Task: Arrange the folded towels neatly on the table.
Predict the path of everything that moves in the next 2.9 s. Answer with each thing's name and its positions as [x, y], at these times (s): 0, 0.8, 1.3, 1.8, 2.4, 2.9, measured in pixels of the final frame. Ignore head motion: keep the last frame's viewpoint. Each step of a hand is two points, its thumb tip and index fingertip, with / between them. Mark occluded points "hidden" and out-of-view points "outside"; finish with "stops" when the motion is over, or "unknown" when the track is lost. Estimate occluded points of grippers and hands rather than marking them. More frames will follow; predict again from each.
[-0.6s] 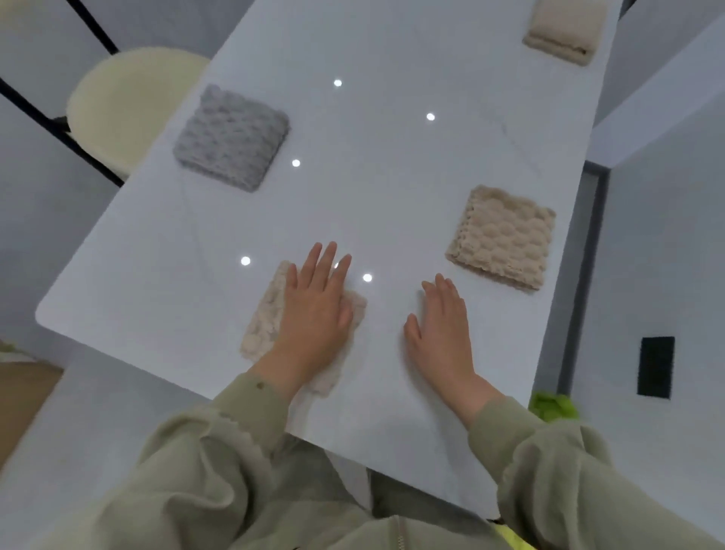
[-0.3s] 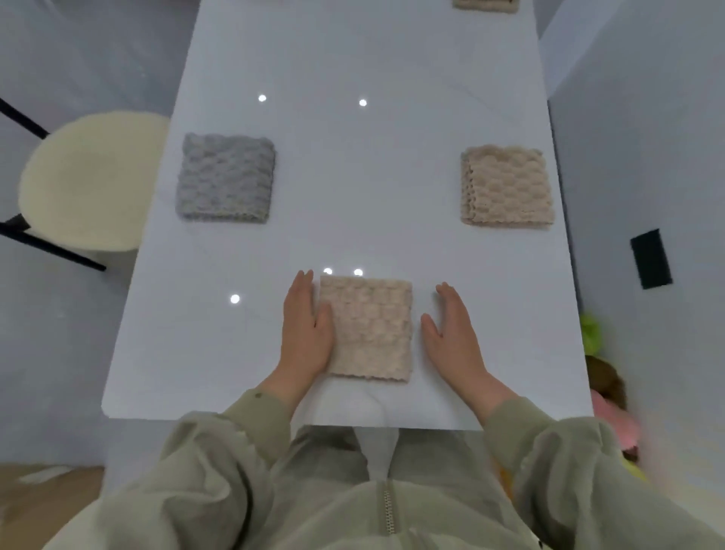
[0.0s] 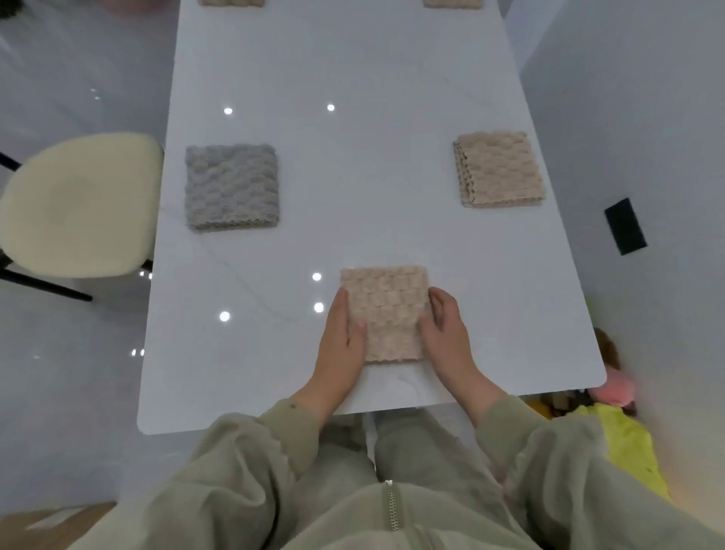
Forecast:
left hand: [364, 313]/[350, 285] [361, 297]/[361, 279] [358, 292]/[368, 283] [355, 291]/[346, 257] [410, 278]/[412, 270] [371, 311]/[361, 279]
right hand: [420, 311]/[430, 287] [424, 303]/[429, 278] [419, 302]/[425, 271] [452, 310]/[447, 291] [400, 375]/[377, 362] [413, 307]/[415, 274]

